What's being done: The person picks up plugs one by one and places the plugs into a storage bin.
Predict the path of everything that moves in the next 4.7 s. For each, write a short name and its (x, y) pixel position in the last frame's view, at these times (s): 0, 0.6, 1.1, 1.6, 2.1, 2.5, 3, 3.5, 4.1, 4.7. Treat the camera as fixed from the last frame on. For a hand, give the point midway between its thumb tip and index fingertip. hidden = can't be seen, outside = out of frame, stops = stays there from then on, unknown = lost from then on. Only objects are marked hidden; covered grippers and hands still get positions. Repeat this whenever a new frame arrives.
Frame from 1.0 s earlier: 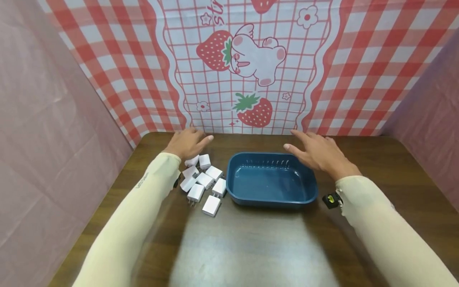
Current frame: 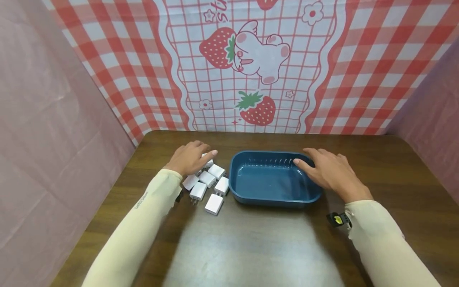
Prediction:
white charger plug: (222, 186) (222, 186) (222, 186) (222, 186) (222, 186) (222, 186) (223, 184) (220, 179) (220, 171) (248, 167)
left hand: (218, 150) (218, 163) (220, 171) (225, 180) (227, 184) (227, 184) (227, 184) (223, 180) (224, 170) (250, 167)
right hand: (303, 157) (311, 166) (314, 168) (315, 171) (315, 173) stops

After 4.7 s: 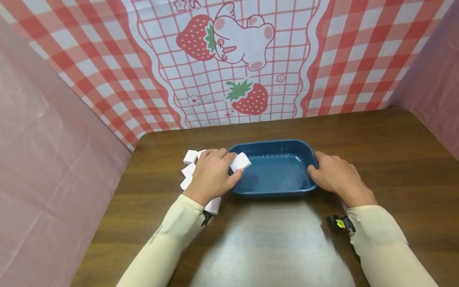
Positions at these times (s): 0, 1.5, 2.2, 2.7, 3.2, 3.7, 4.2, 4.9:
white charger plug: (240, 163) (294, 160) (299, 157) (296, 160) (291, 159) stops
left hand: (242, 162) (292, 161) (296, 160) (295, 155) (281, 140) (260, 134) (233, 136) (205, 144)

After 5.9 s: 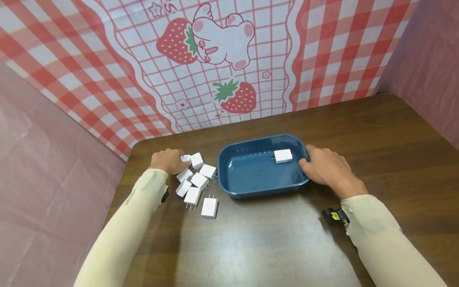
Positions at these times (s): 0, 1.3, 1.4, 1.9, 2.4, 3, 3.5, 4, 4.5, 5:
white charger plug: (185, 159) (183, 150) (186, 148) (204, 140) (217, 139) (226, 141) (235, 145) (240, 146) (250, 152) (261, 154)
left hand: (191, 158) (188, 149) (191, 146) (209, 137) (222, 136) (230, 139) (239, 143) (243, 145) (252, 150) (264, 153)

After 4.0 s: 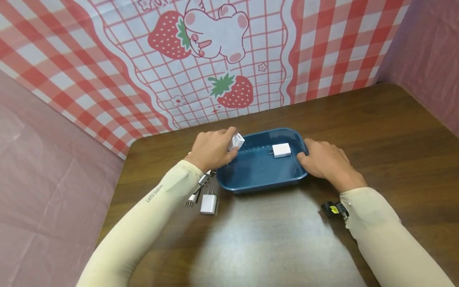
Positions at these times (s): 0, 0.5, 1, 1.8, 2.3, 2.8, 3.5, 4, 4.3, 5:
white charger plug: (237, 142) (247, 148) (258, 149) (262, 153) stops
left hand: (240, 141) (250, 146) (262, 148) (266, 144) (259, 140) (240, 131) (207, 134) (193, 145) (197, 148) (204, 152)

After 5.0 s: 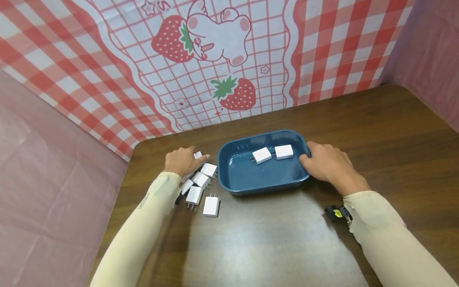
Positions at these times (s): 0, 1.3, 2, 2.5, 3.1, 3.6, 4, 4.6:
white charger plug: (198, 157) (195, 153) (197, 147) (203, 142) (217, 138) (230, 145) (235, 151) (240, 158)
left hand: (206, 154) (202, 152) (203, 146) (209, 141) (221, 137) (234, 143) (240, 150) (245, 151)

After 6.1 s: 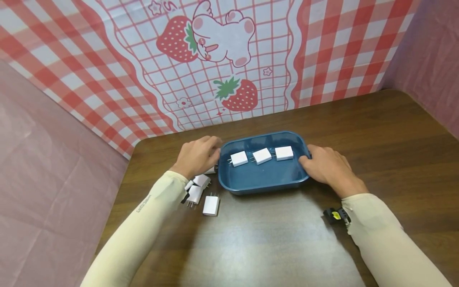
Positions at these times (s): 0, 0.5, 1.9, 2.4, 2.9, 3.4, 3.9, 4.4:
white charger plug: (189, 186) (189, 186) (189, 186) (189, 186) (186, 184) (184, 186) (183, 184) (182, 178)
left hand: (225, 146) (215, 148) (192, 175) (194, 180) (194, 181) (193, 182) (191, 181) (191, 175)

